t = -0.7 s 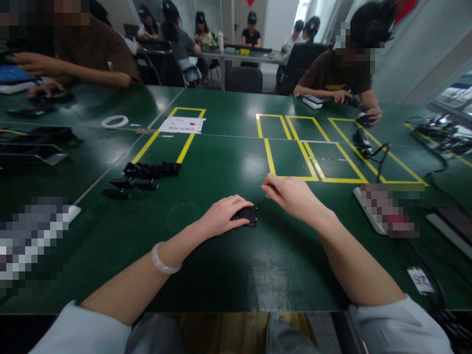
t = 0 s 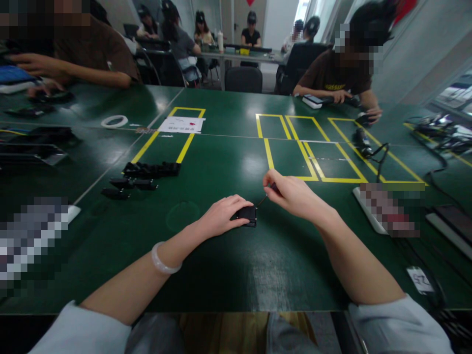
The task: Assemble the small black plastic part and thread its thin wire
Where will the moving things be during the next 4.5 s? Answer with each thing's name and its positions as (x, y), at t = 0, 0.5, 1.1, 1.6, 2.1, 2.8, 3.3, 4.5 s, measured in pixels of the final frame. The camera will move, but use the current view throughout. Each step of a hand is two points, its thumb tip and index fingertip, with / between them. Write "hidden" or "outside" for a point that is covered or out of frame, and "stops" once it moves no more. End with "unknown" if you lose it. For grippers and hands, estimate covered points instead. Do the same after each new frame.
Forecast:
thin wire-like metal tool: (270, 192) (268, 193) (262, 198) stops
right hand: (267, 190)/(266, 187) (266, 187)/(264, 186) (260, 191)/(261, 190) (258, 193)/(261, 192) (258, 193)/(259, 191) (258, 189)/(262, 191) stops

